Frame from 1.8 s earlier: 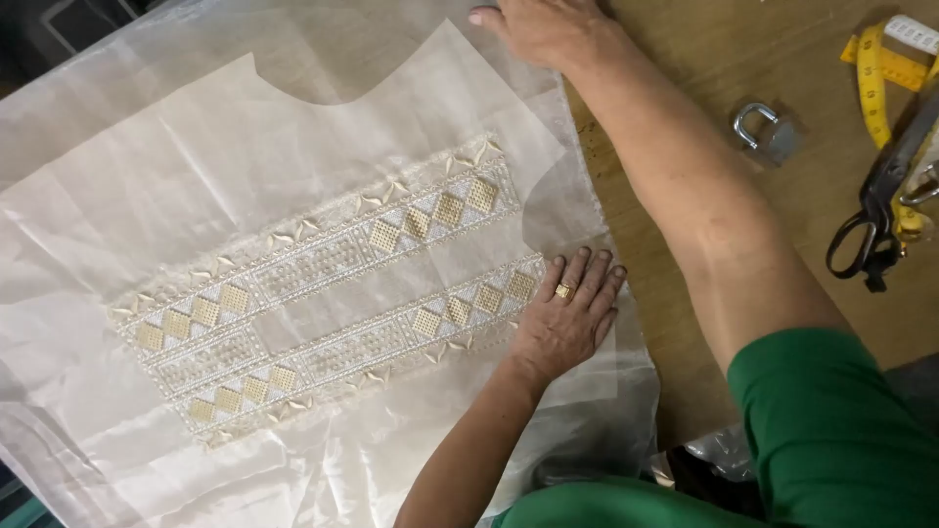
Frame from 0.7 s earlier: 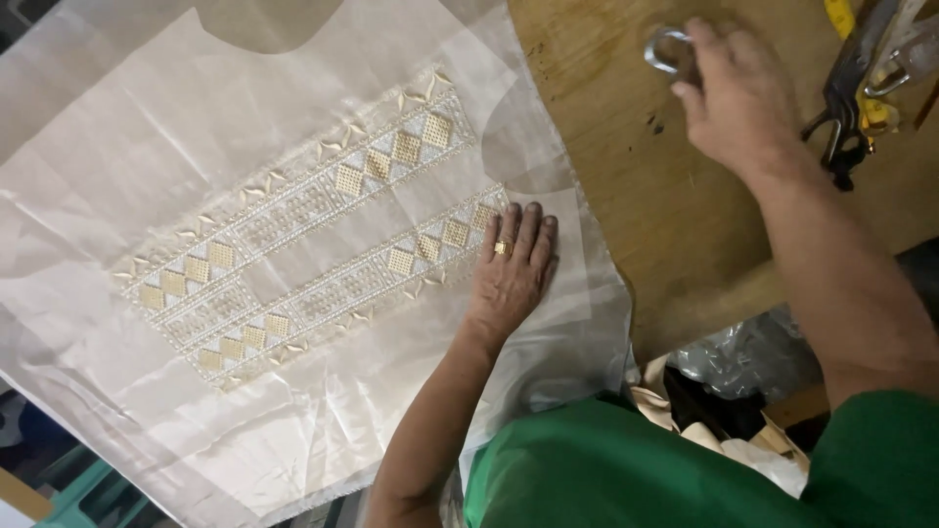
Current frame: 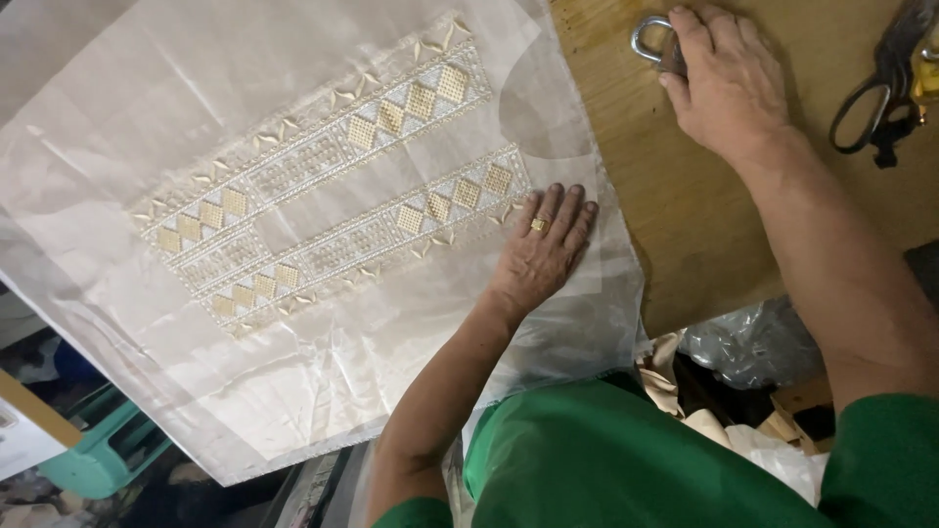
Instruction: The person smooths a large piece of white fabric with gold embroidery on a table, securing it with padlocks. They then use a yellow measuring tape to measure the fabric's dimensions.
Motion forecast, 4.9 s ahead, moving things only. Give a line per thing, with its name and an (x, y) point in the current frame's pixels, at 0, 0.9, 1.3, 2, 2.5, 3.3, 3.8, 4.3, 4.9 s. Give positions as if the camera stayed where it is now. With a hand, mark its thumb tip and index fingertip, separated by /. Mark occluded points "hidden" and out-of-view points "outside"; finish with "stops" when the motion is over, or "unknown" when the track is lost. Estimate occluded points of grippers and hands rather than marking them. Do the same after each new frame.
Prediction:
sheer white fabric with gold embroidery: (315, 205) (312, 222) (334, 241) (305, 258) (304, 243) (310, 244) (331, 226) (327, 222) (298, 219)
gray padlock with silver shackle: (660, 44) (662, 48) (662, 48) (662, 48) (662, 48) (662, 48) (662, 48) (662, 48) (643, 29)
left hand: (584, 242)/(593, 204) (597, 302)/(595, 249) (483, 399)/(469, 365) (452, 423)/(462, 415) (466, 428)/(468, 420) (497, 385)/(499, 368) (611, 207)/(604, 168) (614, 205)/(609, 162) (611, 202)/(603, 158)
right hand: (664, 81)/(678, 10) (607, 220)/(618, 215) (620, 228)/(624, 229) (625, 259)/(628, 271) (616, 258)/(621, 253) (617, 266)/(627, 253) (623, 257)/(633, 252) (620, 258)/(632, 256) (636, 59)/outside

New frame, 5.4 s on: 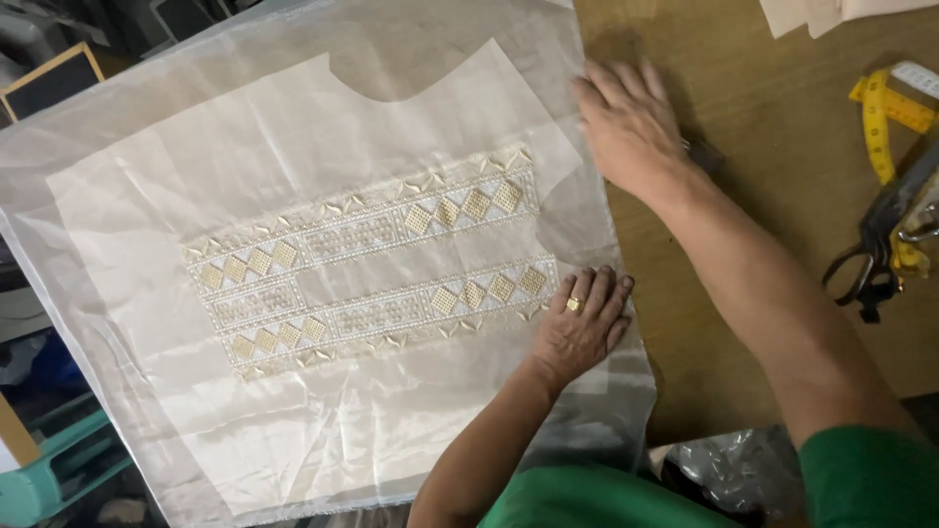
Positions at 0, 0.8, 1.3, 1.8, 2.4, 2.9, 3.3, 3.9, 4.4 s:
gray padlock with silver shackle: (701, 154) (701, 154) (701, 154) (701, 154) (701, 154) (701, 154) (701, 154) (679, 161) (615, 100)
left hand: (630, 318)/(629, 279) (611, 332)/(626, 295) (625, 315)/(624, 279) (623, 320)/(621, 280) (610, 321)/(605, 284) (608, 326)/(614, 304) (611, 317)/(609, 290) (624, 319)/(622, 281) (626, 323)/(625, 282)
right hand: (584, 115)/(580, 71) (366, 114)/(353, 54) (496, 65)/(495, 19) (523, 26)/outside (323, 67)/(312, 13) (269, 102)/(253, 50) (254, 114)/(236, 68) (646, 168)/(677, 111) (609, 130)/(622, 78)

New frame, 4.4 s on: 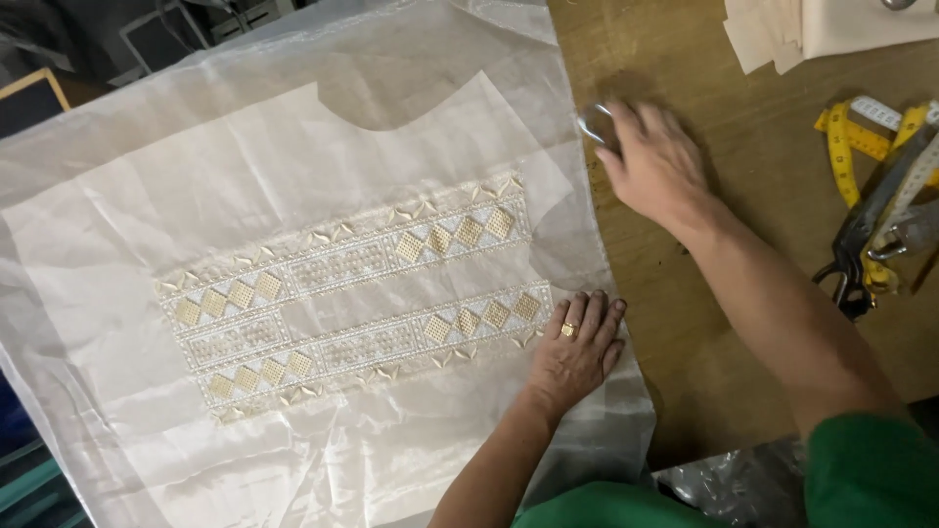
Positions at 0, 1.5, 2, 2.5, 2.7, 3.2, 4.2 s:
sheer white fabric with gold embroidery: (337, 311) (354, 329) (385, 340) (378, 333) (372, 341) (357, 350) (360, 337)
left hand: (625, 342)/(622, 301) (619, 345)/(620, 305) (622, 344)/(624, 308) (616, 345)/(624, 313) (585, 385)/(590, 355) outside (616, 496)/(632, 478)
right hand: (600, 154)/(611, 105) (662, 349)/(667, 321) (628, 450)/(636, 454) (645, 457)/(654, 449) (638, 453)/(656, 445) (644, 453)/(664, 446) (645, 457)/(666, 445)

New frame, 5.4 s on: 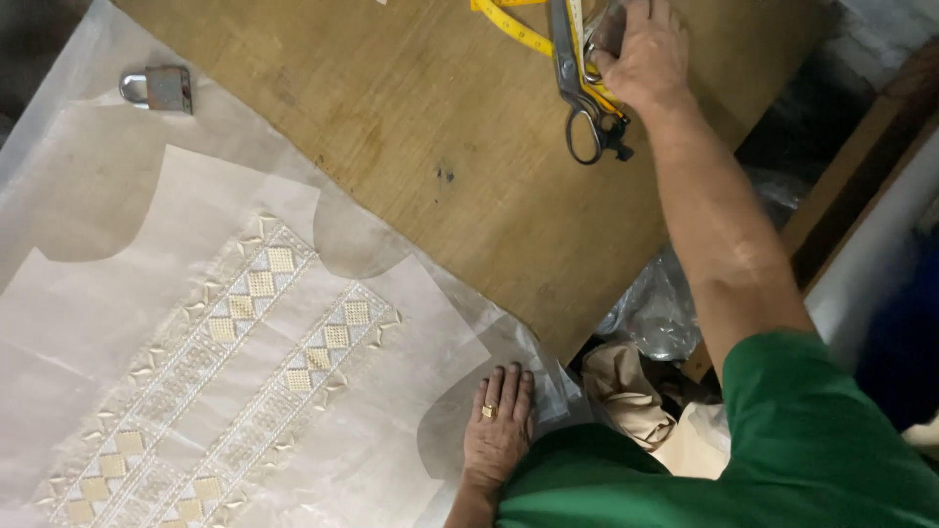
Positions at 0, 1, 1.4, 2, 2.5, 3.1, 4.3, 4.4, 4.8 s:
sheer white fabric with gold embroidery: (220, 403) (221, 398) (215, 439) (212, 449) (198, 478) outside (188, 501) (177, 500) outside
square metal padlock: (606, 35) (535, 220) (506, 298) (524, 394) (520, 403) (522, 429) hidden hidden hidden
left hand: (533, 404)/(528, 371) (535, 394)/(531, 364) (529, 404)/(526, 378) (521, 424)/(514, 402) outside outside outside outside outside
right hand: (596, 53)/(628, 3) (580, 141)/(590, 127) (504, 312)/(509, 277) (515, 404)/(526, 354) (521, 412)/(526, 358) (457, 499)/(456, 443) outside outside outside

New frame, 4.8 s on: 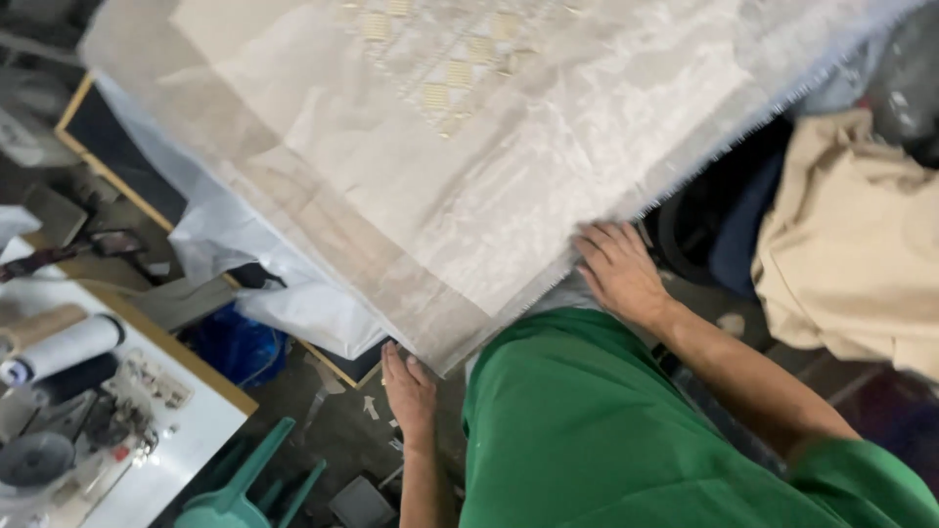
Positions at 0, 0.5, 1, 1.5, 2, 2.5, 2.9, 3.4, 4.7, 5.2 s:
sheer white fabric with gold embroidery: (484, 73) (481, 16) (432, 64) (417, 97) (390, 109) (375, 83) (374, 46) (414, 58) (398, 38) (412, 49)
left hand: (410, 359)/(389, 344) (450, 371)/(439, 349) (443, 373)/(436, 348) (430, 359)/(433, 351) (410, 368)/(412, 355) (361, 371)/(363, 369) (350, 372)/(357, 364) (363, 377)/(368, 372) (369, 366)/(364, 370) (421, 358)/(426, 347)
right hand: (577, 267)/(572, 239) (563, 282)/(564, 257) (554, 279)/(558, 257) (557, 280)/(565, 258) (479, 348)/(485, 329) (341, 231)/(348, 183) (304, 192)/(307, 143) (303, 174)/(300, 122) (296, 168)/(294, 110) (482, 297)/(496, 281)

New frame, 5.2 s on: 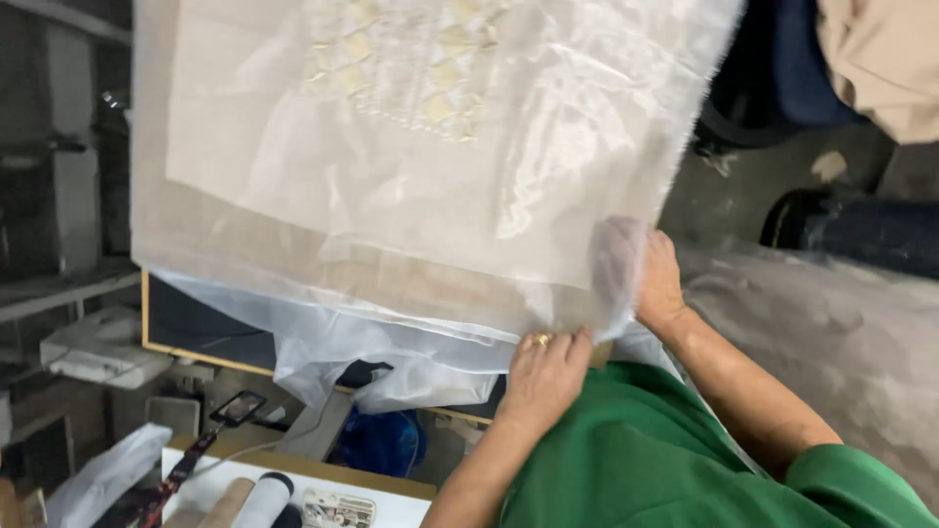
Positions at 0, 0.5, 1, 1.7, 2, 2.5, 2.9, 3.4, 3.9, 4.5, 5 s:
sheer white fabric with gold embroidery: (411, 66) (411, 80) (414, 62) outside (424, 51) (424, 75) outside outside outside outside outside
left hand: (587, 344)/(583, 331) (578, 354)/(562, 323) (566, 350)/(566, 339) (568, 349)/(577, 335) (567, 346)/(561, 325) (472, 327)/(425, 307) (483, 320)/(439, 293) (492, 315)/(448, 289) (495, 312)/(457, 287) (502, 294)/(475, 285) (533, 218)/(487, 229)
right hand: (598, 259)/(602, 236) (632, 224)/(627, 232) (651, 225)/(645, 231) (663, 216)/(660, 233) (655, 220)/(653, 224) (651, 218)/(650, 229) (666, 170)/(663, 184) outside outside outside outside

